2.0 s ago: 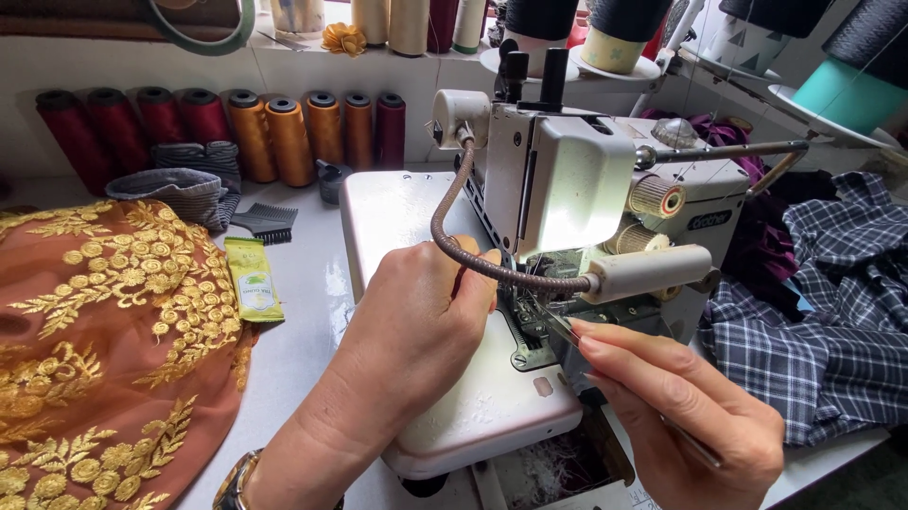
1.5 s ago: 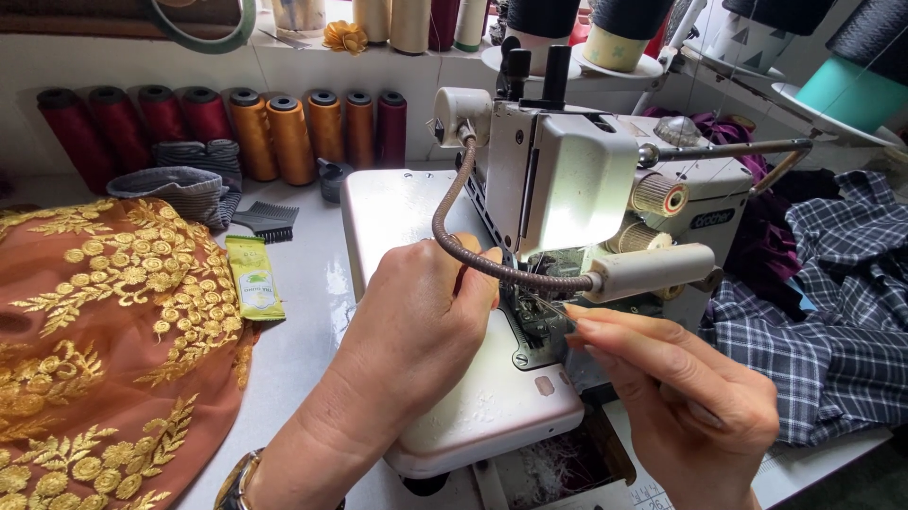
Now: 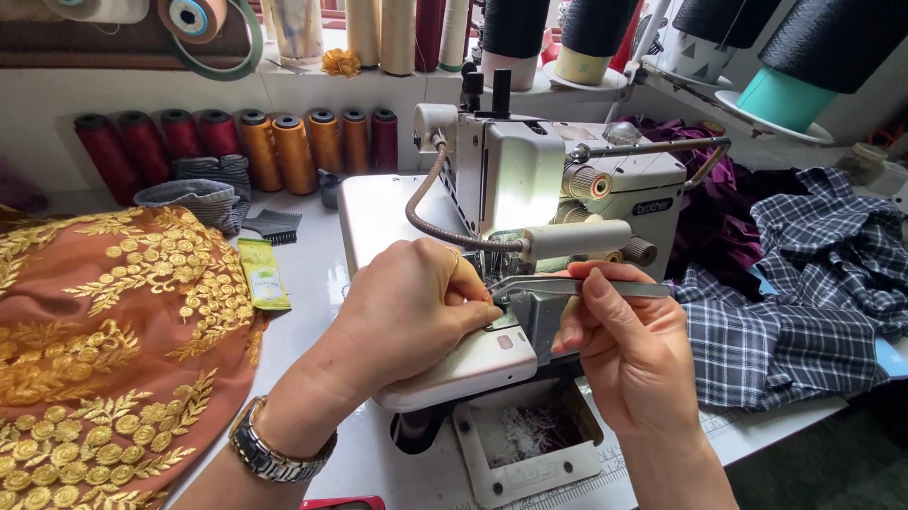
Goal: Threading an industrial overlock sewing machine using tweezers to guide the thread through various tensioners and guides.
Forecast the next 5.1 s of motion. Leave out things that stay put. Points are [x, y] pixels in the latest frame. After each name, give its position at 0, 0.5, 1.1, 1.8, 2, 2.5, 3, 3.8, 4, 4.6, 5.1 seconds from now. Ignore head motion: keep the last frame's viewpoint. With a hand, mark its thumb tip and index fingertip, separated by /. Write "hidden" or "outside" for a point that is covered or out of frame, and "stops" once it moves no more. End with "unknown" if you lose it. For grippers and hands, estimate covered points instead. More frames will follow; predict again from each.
metal tweezers: [582, 286] [621, 300] [626, 308] [637, 335] [602, 328] [605, 314] [577, 312] [570, 296] [578, 299] [595, 303] [617, 306]
white thread: [497, 303] [382, 280] [388, 281] [387, 282] [392, 280] [458, 289] [454, 272] [450, 265] [450, 265] [436, 262] [417, 263]
left hand: [490, 311]/[485, 321] [513, 374]/[498, 375] [514, 410]/[498, 404] [525, 409]/[508, 400] [539, 407]/[525, 400] [427, 278]/[428, 292] [418, 257]/[413, 268] [420, 257]/[418, 267] [419, 257]/[413, 264] [389, 245]/[384, 244] [354, 238]/[354, 247]
right hand: [598, 286]/[587, 273] [597, 297]/[593, 281] [595, 312]/[596, 302] [631, 335]/[613, 313] [584, 327]/[566, 316] [601, 314]/[586, 302] [548, 310]/[548, 297] [547, 297]/[547, 284] [551, 297]/[550, 284] [586, 299]/[582, 287] [586, 299]/[601, 280]

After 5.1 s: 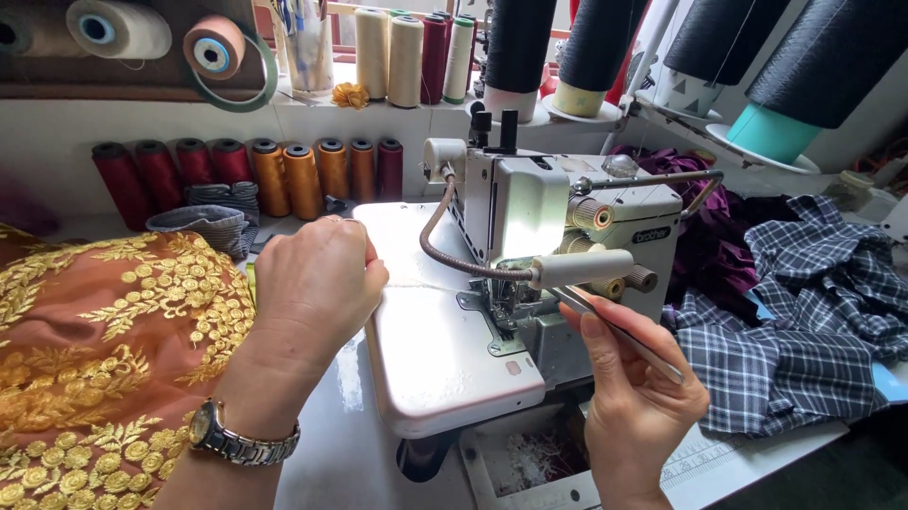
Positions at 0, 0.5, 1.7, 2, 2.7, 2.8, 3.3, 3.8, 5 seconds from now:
metal tweezers: [616, 330] [618, 323] [671, 355] [587, 323] hidden hidden hidden hidden [606, 345]
white thread: [423, 288] [426, 329] stops
white thread: hidden hidden [521, 325] [520, 317] [524, 305] [527, 299] [546, 293] [541, 289] [529, 339]
left hand: [362, 264]/[361, 273] [416, 311]/[414, 302] [512, 326]/[518, 339] [516, 325]/[517, 320] [526, 293]/[514, 292] [516, 293]/[517, 296] [516, 297]/[510, 292] [517, 297]/[511, 296] [553, 396]/[548, 389]
right hand: [586, 323]/[599, 305] [583, 312]/[591, 299] [696, 326]/[619, 350] [534, 310]/[538, 308] [524, 334]/[519, 330] [525, 333]/[519, 330] [579, 287]/[642, 243] [581, 263]/[622, 237] [535, 342]/[538, 320]

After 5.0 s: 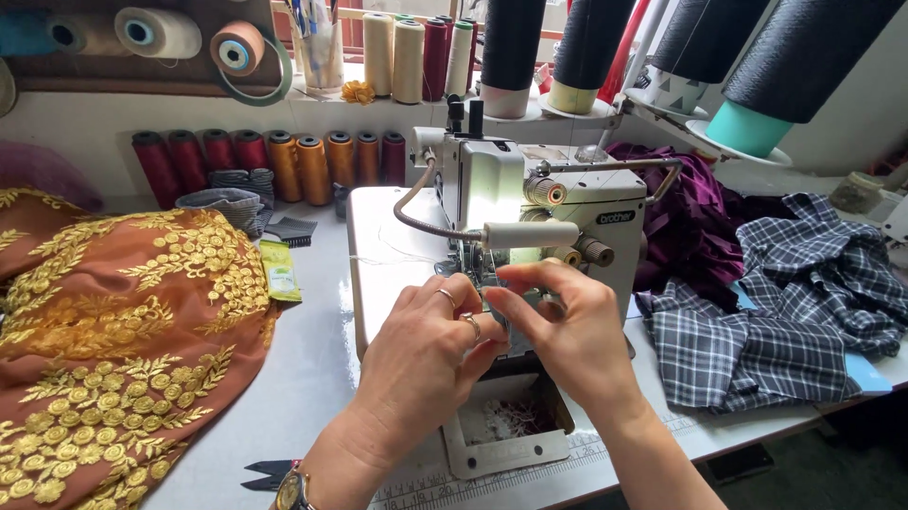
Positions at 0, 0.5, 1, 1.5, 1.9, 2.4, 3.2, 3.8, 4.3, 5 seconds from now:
metal tweezers: [548, 300] [550, 311] [583, 311] [559, 293] [601, 311] [729, 373] [659, 382] stops
red and blue thread snips: [275, 475] [275, 475] [275, 475] [275, 475] [275, 475] [275, 475] [275, 475] [453, 438] [477, 270] [451, 258]
white thread: [484, 295] [478, 281] [497, 300] [487, 298] [510, 305] [474, 289] [443, 275] [454, 285] [461, 282] [463, 276]
left hand: [501, 344]/[498, 338] [473, 268]/[474, 261] [487, 288]/[496, 291] [486, 313]/[488, 313] [482, 275]/[481, 289] [433, 254]/[438, 263] [425, 275]/[421, 287] [436, 287]/[437, 295] [447, 280]/[437, 291] [456, 278]/[441, 292]
right hand: [487, 296]/[493, 280] [491, 303]/[478, 303] [518, 299]/[503, 312] [491, 299]/[492, 316] [535, 325]/[525, 297] [705, 358]/[688, 339] [330, 498]/[313, 452] [481, 457]/[475, 445] [505, 302]/[505, 265] [486, 295]/[490, 266]

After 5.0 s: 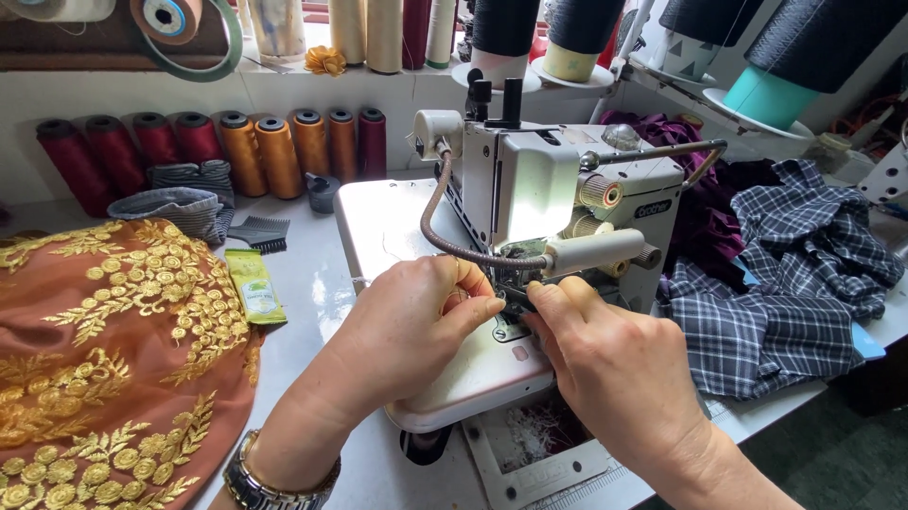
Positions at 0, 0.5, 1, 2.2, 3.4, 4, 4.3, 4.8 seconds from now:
red and blue thread snips: [522, 302] [653, 373] [676, 378] [867, 412] [741, 432] [734, 426] [725, 427] [709, 421]
white thread: [508, 302] [549, 376] [562, 377] [725, 421] [613, 375] [604, 391] [593, 387] [593, 377]
left hand: [499, 305]/[482, 322] [567, 418]/[548, 429] [589, 425]/[575, 455] [609, 407]/[575, 441] [617, 359]/[594, 359] [602, 363]/[573, 367] [590, 360]/[572, 365] [581, 360]/[573, 367]
right hand: [534, 319]/[535, 284] [578, 353]/[550, 358] [557, 339]/[559, 352] [706, 353]/[712, 373] [627, 395]/[617, 402] [658, 399]/[629, 375] [645, 401]/[631, 375] [632, 391]/[621, 379]

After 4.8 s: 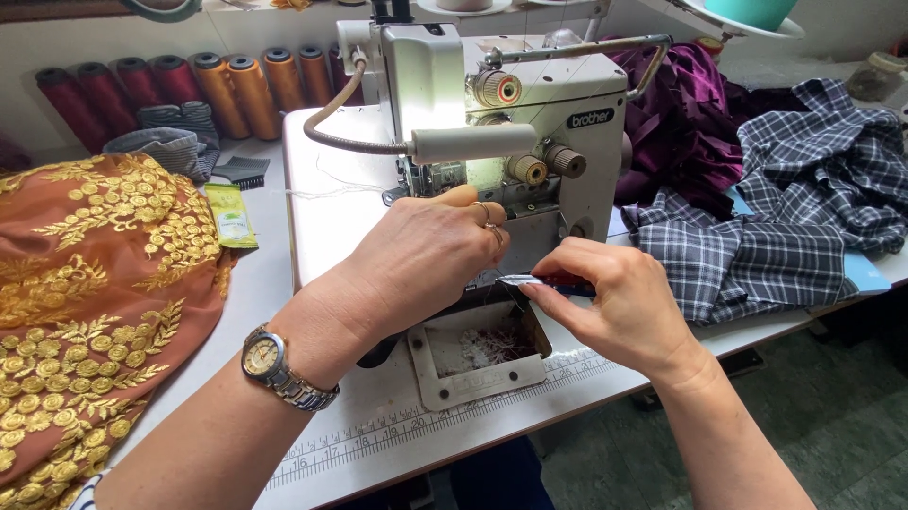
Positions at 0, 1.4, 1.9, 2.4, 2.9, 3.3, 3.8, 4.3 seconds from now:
metal tweezers: [644, 283] [644, 283] [644, 283] [642, 277] [611, 327] [550, 326] [516, 320] [504, 331]
red and blue thread snips: [550, 285] [638, 280] [630, 302] stops
white thread: [495, 272] [504, 266] [503, 271] [502, 269] [499, 270] [499, 275] [499, 283] [495, 297]
left hand: [483, 256]/[477, 263] [501, 251]/[473, 263] [501, 248]/[473, 262] [494, 248]/[469, 268] [493, 248]/[475, 263] [487, 245]/[471, 271] stops
right hand: [530, 285]/[527, 277] [642, 315]/[651, 292] [645, 291]/[647, 295] [670, 302]/[675, 306] [657, 325]/[628, 307] [611, 319]/[585, 313] [550, 327]/[555, 312] [538, 336]/[529, 329]

